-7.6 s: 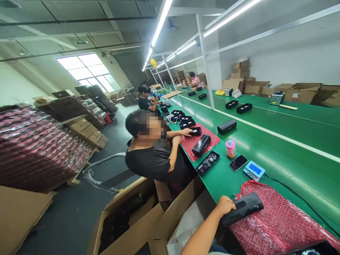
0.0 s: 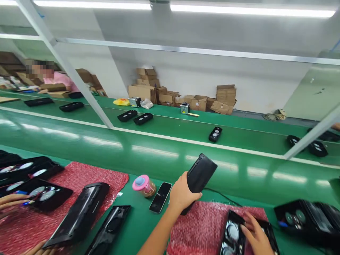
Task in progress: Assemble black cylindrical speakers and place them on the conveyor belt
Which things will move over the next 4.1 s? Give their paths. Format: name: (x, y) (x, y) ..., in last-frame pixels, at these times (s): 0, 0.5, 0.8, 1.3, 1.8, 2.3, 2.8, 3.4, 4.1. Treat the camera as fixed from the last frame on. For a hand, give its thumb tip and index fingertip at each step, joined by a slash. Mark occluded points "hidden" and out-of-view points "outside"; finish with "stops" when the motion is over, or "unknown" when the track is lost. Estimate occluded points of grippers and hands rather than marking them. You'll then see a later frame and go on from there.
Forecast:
black cylindrical speaker: (198, 180) outside outside outside outside outside outside outside outside
left hand: (198, 194)/(189, 174) outside outside/(217, 228) outside/(208, 237) outside/(203, 245) outside/(201, 245) outside/(199, 244) outside/(196, 243) outside/(199, 249)
right hand: (238, 228)/(239, 210) outside outside outside/(236, 254) outside outside outside/(228, 253) outside outside

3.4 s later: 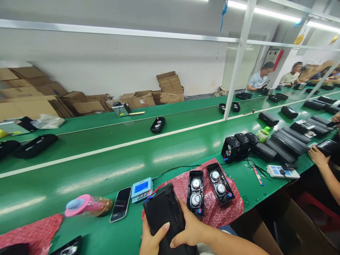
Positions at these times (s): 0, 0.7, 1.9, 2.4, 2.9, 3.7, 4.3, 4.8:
black cylindrical speaker: (168, 224) (171, 236) (172, 233) (171, 234) (171, 233) (171, 226) (172, 168) (164, 146)
left hand: (167, 218)/(151, 208) (168, 222)/(153, 209) (173, 230)/(155, 207) (172, 233)/(156, 208) (172, 232)/(156, 207) (170, 217)/(156, 204) (172, 181)/(158, 166) (169, 146)/(157, 139)
right hand: outside/(173, 199) (173, 253)/(178, 199) (176, 247)/(180, 200) (176, 247)/(179, 201) (175, 246)/(179, 199) (176, 242)/(179, 196) (187, 180)/(190, 171) unknown

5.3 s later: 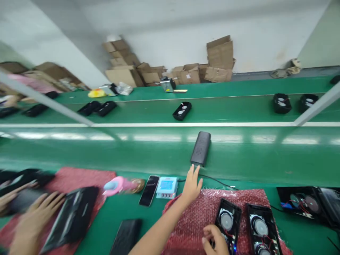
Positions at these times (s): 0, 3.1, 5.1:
black speaker grille cover: (126, 237) hidden (203, 247)

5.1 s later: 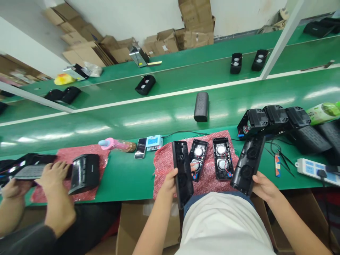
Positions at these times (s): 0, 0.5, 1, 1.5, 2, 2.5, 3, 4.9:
black speaker body with two drivers: (197, 159) (197, 159) (195, 162) (194, 162) (194, 163) (194, 161) (194, 161) (189, 175)
black speaker body with two drivers: (223, 158) (223, 158) (221, 163) (222, 164) (222, 164) (222, 161) (221, 161) (205, 174)
black speaker grille cover: (183, 173) (193, 166) (196, 158) (195, 158) (195, 159) (195, 158) (195, 157) hidden
black speaker grille cover: (248, 164) (235, 166) (221, 160) (223, 159) (222, 159) (223, 157) (222, 156) hidden
left hand: (177, 169)/(192, 162) (194, 167)/(203, 169) (205, 166)/(194, 149) (203, 167)/(194, 150) (203, 167)/(194, 151) (203, 168)/(193, 150) (201, 167)/(191, 149) (198, 178)/(182, 173)
right hand: (251, 177)/(244, 168) (237, 159)/(227, 160) (224, 157)/(219, 149) (217, 167)/(225, 150) (217, 166)/(224, 152) (216, 164)/(224, 150) (215, 164)/(223, 150) (204, 182)/(214, 168)

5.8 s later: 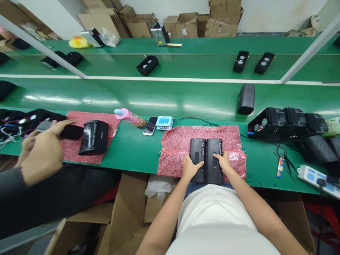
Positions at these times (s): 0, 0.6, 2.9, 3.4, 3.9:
right hand: (215, 156)/(221, 153) (215, 160)/(221, 153) (213, 163)/(216, 154) (213, 160)/(216, 154) (213, 163)/(216, 154)

